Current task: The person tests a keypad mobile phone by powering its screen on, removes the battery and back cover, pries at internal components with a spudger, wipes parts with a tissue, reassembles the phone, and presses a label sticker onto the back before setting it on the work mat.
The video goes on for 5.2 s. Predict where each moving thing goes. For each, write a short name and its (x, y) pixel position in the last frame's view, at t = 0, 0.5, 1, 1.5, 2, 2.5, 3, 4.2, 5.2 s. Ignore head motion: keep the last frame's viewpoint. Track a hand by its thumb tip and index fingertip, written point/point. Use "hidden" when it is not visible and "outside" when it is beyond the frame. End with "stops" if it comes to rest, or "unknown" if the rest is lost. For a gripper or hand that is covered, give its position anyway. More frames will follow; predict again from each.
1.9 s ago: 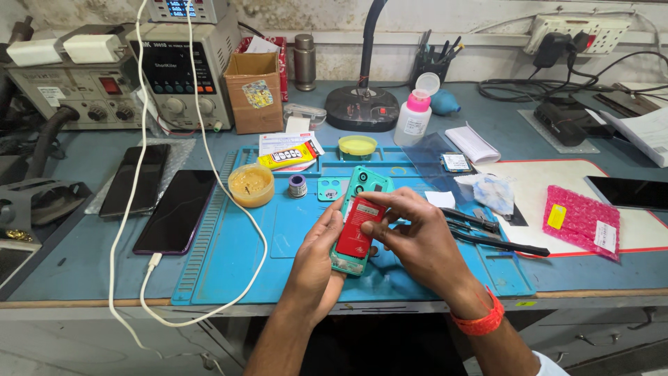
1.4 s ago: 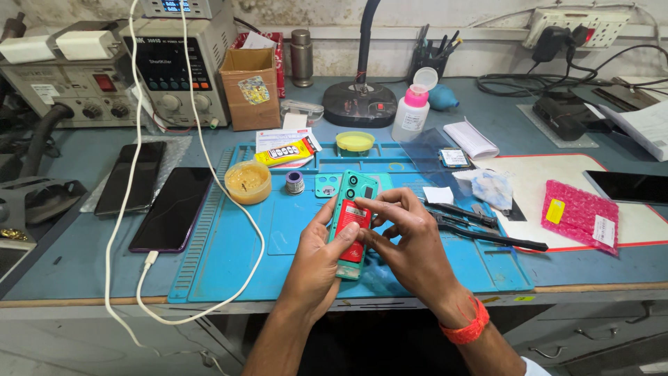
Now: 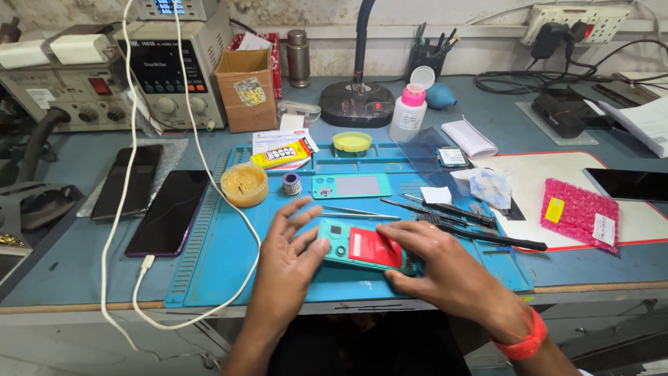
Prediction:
teal phone body: (362, 247) (373, 255) stops
black precision screwdriver: (453, 210) (438, 206) (459, 186) (471, 179) (472, 180) (475, 181) (475, 183) (475, 183) (455, 183)
left hand: (329, 239)/(310, 196) (309, 218)/(309, 195) (305, 197)/(305, 190) (304, 191)/(306, 185) (305, 196)/(307, 188) (312, 199)/(312, 189) (302, 199)/(303, 190) (292, 199)/(291, 194) (320, 186)/(313, 183)
right hand: (389, 277)/(379, 229) (452, 214)/(458, 207) (477, 197)/(479, 191) (484, 189)/(486, 181) (485, 188)/(484, 181) (487, 190)/(487, 183) (486, 190)/(485, 183) (486, 191)/(485, 184) (471, 192)/(473, 181)

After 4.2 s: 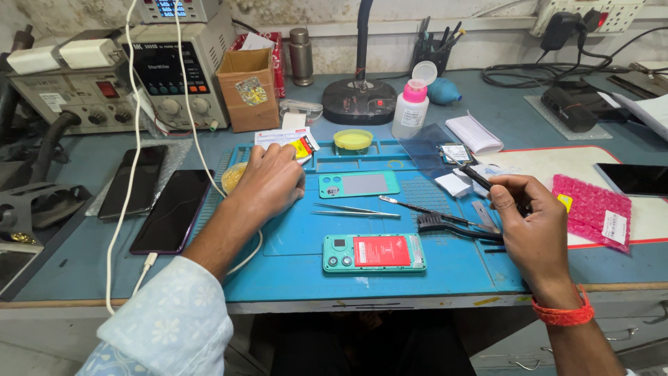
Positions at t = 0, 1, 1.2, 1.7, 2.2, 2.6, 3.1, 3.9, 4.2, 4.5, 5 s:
black precision screwdriver: (480, 180) (460, 180) (461, 180) (459, 182) (458, 186) (457, 187) (456, 188) (435, 197) stops
yellow jar lid: (353, 139) (353, 139) (353, 139) (353, 139) (353, 139) (361, 140) (364, 118) (325, 175) (292, 171) (266, 162) (255, 175)
left hand: (297, 197)/(296, 192) (325, 184)/(318, 181) (334, 180)/(336, 180) (294, 187)/(304, 158) (340, 170)/(337, 148) (350, 141)/(354, 138) (355, 132)/(351, 125) (328, 183)/(329, 180) (286, 177)/(289, 172) (275, 204)/(224, 148) (280, 195)/(235, 147)
right hand: (492, 188)/(492, 181) (476, 189)/(479, 178) (479, 191)/(481, 180) (474, 191)/(477, 180) (472, 194)/(475, 182) (473, 195)/(475, 183) (471, 197)/(473, 185) (337, 225)/(330, 150) (307, 205)/(298, 141) (285, 188)/(266, 141) (278, 202)/(258, 165)

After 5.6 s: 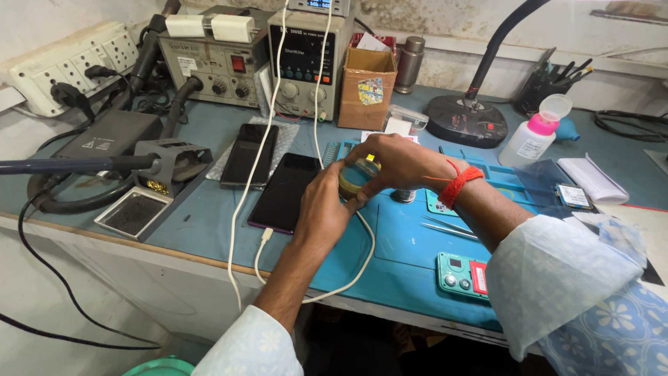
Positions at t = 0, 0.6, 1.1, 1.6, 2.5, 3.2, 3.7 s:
yellow jar lid: (360, 175) (362, 178) (250, 33) outside hidden hidden hidden
round jar of amber flux paste: (354, 185) (361, 186) (217, 7) outside (194, 14) (296, 17) (296, 17)
small purple solder wire spool: (403, 194) (409, 185) (303, 79) outside (243, 23) hidden hidden
left hand: (363, 199)/(344, 162) (372, 205)/(369, 165) (274, 76)/outside outside (221, 6)/outside (464, 295)/(481, 229) (441, 330)/(449, 266)
right hand: (364, 203)/(347, 164) (406, 206)/(389, 191) (323, 111)/(312, 90) outside outside (542, 284)/(532, 249) (530, 303)/(525, 282)

